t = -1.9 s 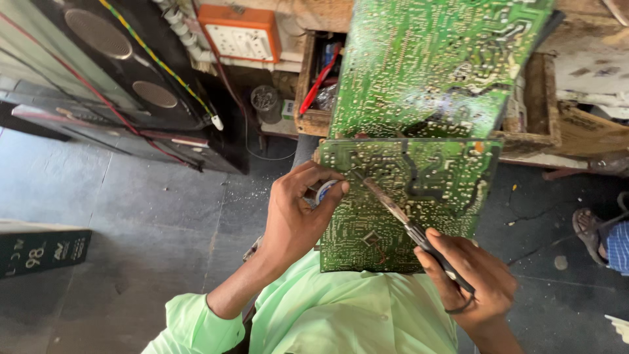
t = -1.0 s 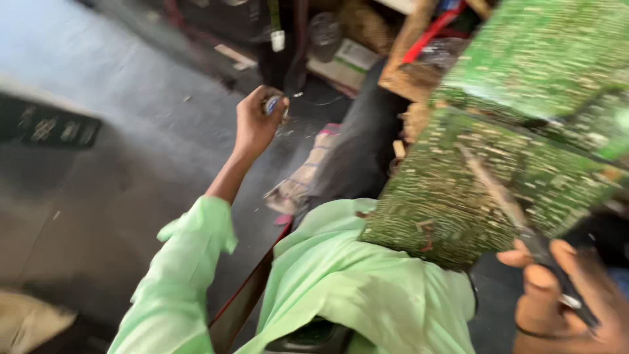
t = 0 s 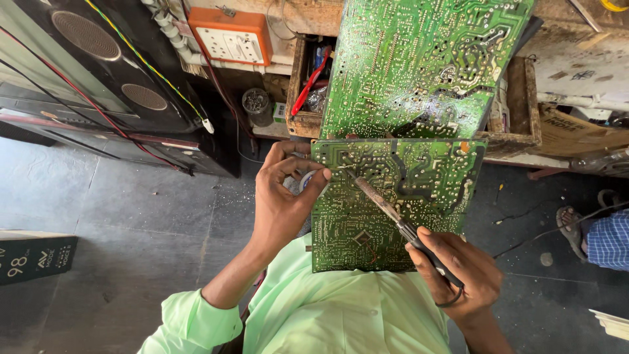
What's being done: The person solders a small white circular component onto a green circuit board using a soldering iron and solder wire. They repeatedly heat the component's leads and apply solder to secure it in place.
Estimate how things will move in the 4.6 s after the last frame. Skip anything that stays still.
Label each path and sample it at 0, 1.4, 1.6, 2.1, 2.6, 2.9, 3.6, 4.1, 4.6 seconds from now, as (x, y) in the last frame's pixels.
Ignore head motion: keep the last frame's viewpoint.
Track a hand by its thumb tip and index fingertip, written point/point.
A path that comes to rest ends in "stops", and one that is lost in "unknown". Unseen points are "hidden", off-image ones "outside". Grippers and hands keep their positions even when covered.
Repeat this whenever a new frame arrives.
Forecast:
soldering iron with black handle: (405, 228) (394, 230) (395, 229) (396, 231) (400, 228) (402, 227) (404, 227) (409, 237) (453, 233)
small white and blue solder wire spool: (309, 183) (317, 184) (316, 184) (317, 186) (325, 191) (325, 194) (328, 195) (300, 201) (356, 154)
left hand: (327, 175)/(322, 166) (335, 175)/(330, 167) (335, 176)/(330, 165) (335, 178)/(332, 168) (338, 189)/(329, 171) (337, 186)/(332, 177) (342, 187)/(335, 185) (325, 194)/(322, 186) (216, 208)/(213, 205)
right hand: (413, 248)/(424, 228) (397, 253)/(410, 231) (397, 251)/(414, 229) (397, 251)/(413, 229) (405, 248)/(419, 227) (408, 248)/(421, 228) (411, 248)/(423, 226) (423, 264)/(430, 235) (466, 231)/(452, 232)

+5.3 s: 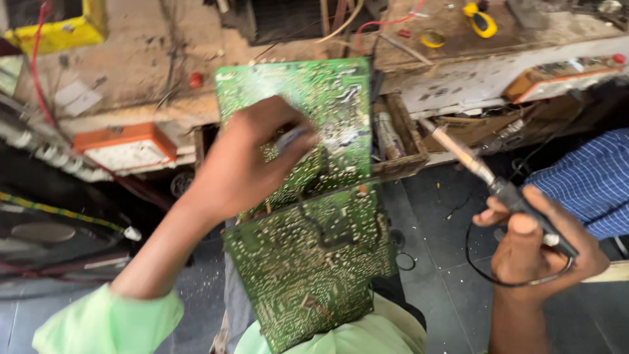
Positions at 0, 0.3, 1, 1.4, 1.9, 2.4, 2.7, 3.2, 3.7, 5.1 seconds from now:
soldering iron with black handle: (501, 189) (579, 142) (502, 51) (499, 43) (520, 48) (423, 182) (359, 271) (322, 287) (316, 286) (312, 290)
small white and blue solder wire spool: (292, 141) (453, 28) hidden hidden hidden (301, 166) (217, 272) (225, 266) (229, 265) (232, 266)
left hand: (306, 143)/(299, 134) (457, 28)/(454, 18) (433, 21)/(430, 7) (434, 25)/(430, 4) (428, 19)/(427, 11) (325, 166)/(312, 156) (234, 252)/(226, 247) (235, 249)/(229, 248) (238, 249)/(232, 247) (241, 257)/(223, 253)
right hand: (527, 222)/(531, 189) (592, 167)/(594, 150) (508, 56)/(511, 49) (501, 42)/(506, 35) (514, 54)/(516, 45) unknown

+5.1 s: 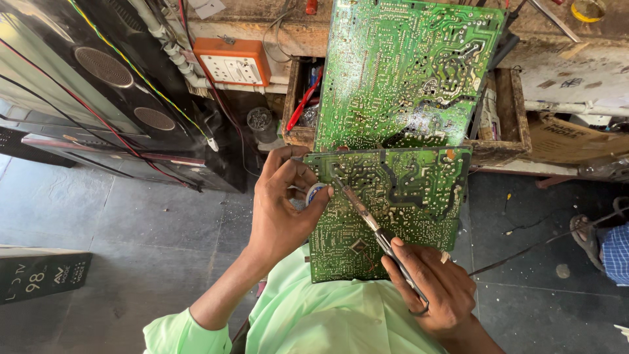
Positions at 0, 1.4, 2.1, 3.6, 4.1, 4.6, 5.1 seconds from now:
soldering iron with black handle: (383, 241) (395, 233) (396, 233) (428, 237) (407, 244) (398, 240) (397, 241)
small white and blue solder wire spool: (316, 195) (311, 204) (311, 205) (299, 206) (315, 199) stops
left hand: (326, 190)/(312, 180) (326, 196)/(321, 189) (326, 199)/(322, 191) (312, 195)/(305, 191) (329, 189)/(325, 184) stops
right hand: (385, 257)/(398, 236) (404, 250)/(415, 229) (405, 250)/(416, 228) (439, 251)/(448, 231) (416, 261)/(427, 244) (407, 258)/(416, 239) (403, 256)/(412, 241)

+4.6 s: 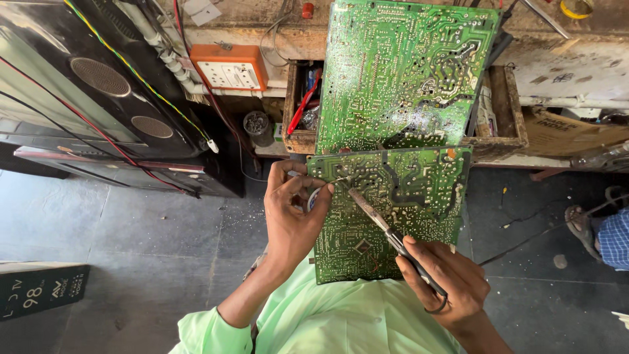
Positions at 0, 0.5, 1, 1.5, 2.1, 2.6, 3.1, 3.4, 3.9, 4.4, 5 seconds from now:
soldering iron with black handle: (393, 239) (392, 239) (394, 237) (392, 238) (390, 236) (387, 236) (380, 239) (380, 238) (384, 233) (381, 234) (390, 228)
small white and blue solder wire spool: (316, 199) (314, 200) (314, 200) (315, 198) (313, 199) (317, 199) (318, 201) (326, 204) stops
left hand: (328, 189)/(322, 184) (328, 189)/(322, 184) (328, 190)/(322, 185) (330, 191)/(322, 183) (332, 191)/(323, 183) (336, 197)/(323, 181) (334, 199)/(324, 183) stops
right hand: (402, 256)/(411, 237) (398, 255)/(407, 239) (401, 254)/(409, 235) (398, 255)/(408, 233) (391, 254)/(399, 235) (386, 254)/(402, 231) (371, 262)/(387, 235) (371, 258)/(389, 229) (377, 252)/(395, 225) (376, 259)/(388, 232) (390, 255)/(399, 224)

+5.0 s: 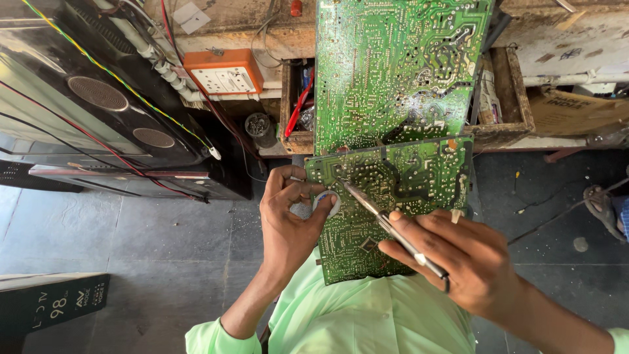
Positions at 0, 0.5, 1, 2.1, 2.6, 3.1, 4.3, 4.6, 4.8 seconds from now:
soldering iron with black handle: (387, 222) (399, 228) (406, 226) hidden hidden (433, 182) (416, 178) (433, 200) (450, 215)
small white and blue solder wire spool: (326, 204) (330, 205) (329, 205) (284, 227) (235, 196) (205, 221) (376, 241) (394, 257) (404, 263)
left hand: (331, 199)/(323, 186) (333, 198)/(326, 190) (332, 197)/(325, 190) (281, 223)/(285, 212) (243, 198)/(239, 197) (214, 211)/(211, 204) (389, 232)/(389, 221) (409, 249)/(408, 239) (420, 258)/(419, 249)
right hand: (389, 249)/(396, 217) (404, 245)/(415, 219) (411, 239)/(424, 216) unknown

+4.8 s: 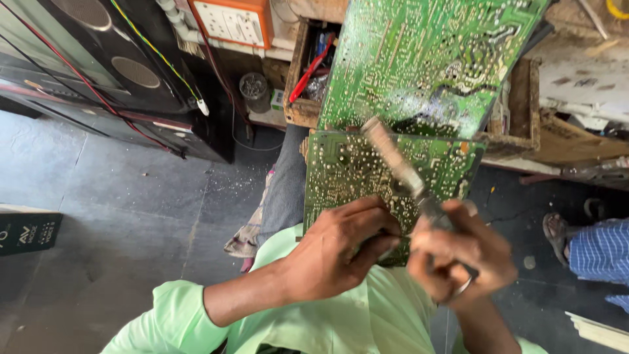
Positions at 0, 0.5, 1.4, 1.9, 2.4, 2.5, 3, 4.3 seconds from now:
soldering iron with black handle: (429, 205) (422, 222) (435, 197) (428, 187) (434, 194) (421, 197) (482, 216) outside
small white and blue solder wire spool: (375, 246) (375, 247) (391, 250) (370, 229) (382, 241) (380, 239) (369, 238) outside
left hand: (392, 243)/(392, 234) (402, 247)/(401, 243) (402, 246)/(401, 236) (392, 229)/(391, 222) (395, 243)/(396, 235) (394, 244)/(397, 236) (390, 231)/(389, 222) outside
right hand: (417, 237)/(420, 230) (410, 258)/(422, 248) (421, 234)/(423, 220) (417, 224)/(421, 211) (416, 243)/(417, 228) (410, 250)/(413, 233) (459, 248)/(464, 244) outside

